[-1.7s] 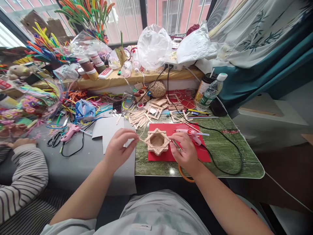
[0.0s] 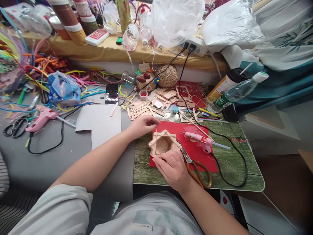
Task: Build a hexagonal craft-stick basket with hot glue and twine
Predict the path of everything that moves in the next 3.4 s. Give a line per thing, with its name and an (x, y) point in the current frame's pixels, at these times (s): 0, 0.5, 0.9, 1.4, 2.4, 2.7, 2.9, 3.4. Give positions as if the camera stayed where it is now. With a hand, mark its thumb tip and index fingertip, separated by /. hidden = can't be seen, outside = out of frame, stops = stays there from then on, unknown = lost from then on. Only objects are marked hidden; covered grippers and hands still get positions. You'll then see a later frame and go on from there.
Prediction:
left hand: (157, 127)/(160, 124) (157, 129)/(160, 127) (157, 130)/(160, 131) (155, 128)/(159, 128) (152, 127)/(156, 127) (154, 130)/(157, 131) (155, 132)/(157, 132) (151, 132)/(156, 135)

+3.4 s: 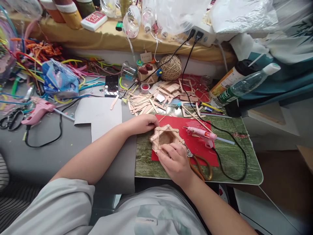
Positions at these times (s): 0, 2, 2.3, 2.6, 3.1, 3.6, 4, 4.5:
pink hot glue gun: (202, 134) (203, 134) (230, 141) (214, 165) (180, 169) (178, 171) (176, 170) (175, 171)
left hand: (153, 126)/(158, 129) (161, 143)/(156, 132) (162, 142)/(158, 131) (161, 140)/(159, 130) (160, 142)/(159, 130) stops
right hand: (161, 155)/(156, 153) (201, 139)/(203, 136) (215, 142)/(217, 137) (201, 168)/(195, 161) (177, 171)/(180, 179) (174, 173)/(180, 182) (173, 172)/(180, 184) (174, 175)/(179, 184)

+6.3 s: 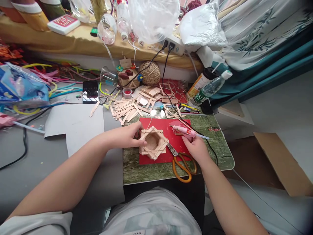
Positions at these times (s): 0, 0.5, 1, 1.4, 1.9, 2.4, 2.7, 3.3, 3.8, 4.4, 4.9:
short piece of twine: (146, 133) (145, 133) (145, 134) (144, 138) stops
left hand: (147, 144)/(142, 135) (147, 144)/(143, 133) (147, 144)/(144, 134) (143, 128)/(142, 134) stops
right hand: (183, 137)/(182, 133) (160, 158)/(155, 155) (150, 151)/(147, 155) (148, 155)/(146, 157) (148, 156)/(146, 158) (148, 157)/(146, 159) (148, 157)/(146, 159) (147, 157)/(146, 160) (147, 157)/(147, 161) (147, 157)/(146, 157) (147, 156)/(146, 157)

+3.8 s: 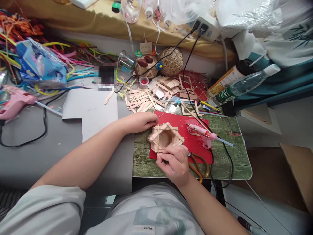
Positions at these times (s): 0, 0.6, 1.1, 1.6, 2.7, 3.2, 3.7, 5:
pink hot glue gun: (203, 133) (203, 133) (203, 133) (203, 133) (203, 133) (203, 133) (203, 133) (190, 130)
left hand: (155, 124)/(157, 127) (155, 124)/(157, 126) (156, 124)/(157, 126) (156, 119)/(158, 121) (155, 121)/(157, 123) (152, 119)/(158, 120) (155, 118)/(154, 121) (154, 124)/(159, 125)
right hand: (160, 154)/(161, 158) (160, 154)/(161, 154) (161, 153)/(160, 154) (160, 153)/(159, 153) (160, 153)/(159, 154) (161, 153)/(160, 154) (173, 160)/(172, 159) (183, 138)/(180, 135)

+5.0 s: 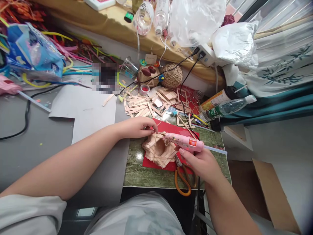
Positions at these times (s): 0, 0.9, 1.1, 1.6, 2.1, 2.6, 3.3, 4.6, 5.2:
pink hot glue gun: (186, 142) (178, 143) (178, 142) (178, 142) (204, 144) (202, 147) hidden (204, 149) (204, 149)
right hand: (179, 150)/(176, 145) (175, 150)/(169, 145) (174, 149)/(169, 147) (174, 148)/(169, 146) (193, 146)/(191, 135) (196, 153)/(197, 150) unknown

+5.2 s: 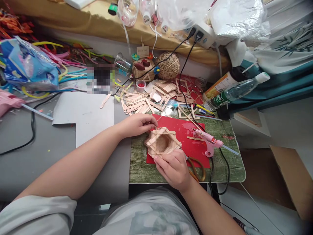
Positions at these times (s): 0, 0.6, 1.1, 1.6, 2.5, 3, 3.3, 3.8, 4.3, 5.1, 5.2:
left hand: (154, 127)/(156, 128) (153, 127)/(154, 128) (153, 127)/(153, 128) (151, 129)/(154, 132) (152, 134)/(155, 137) (149, 129)/(154, 134) (152, 128)/(156, 132) stops
right hand: (157, 160)/(154, 158) (158, 160)/(153, 158) (159, 160)/(154, 158) (157, 160)/(155, 158) (159, 161)/(156, 159) (158, 161)/(157, 159) (160, 161)/(156, 159) (158, 161)/(156, 159) (159, 162)/(155, 160) (163, 165)/(157, 167) (163, 165)/(157, 168)

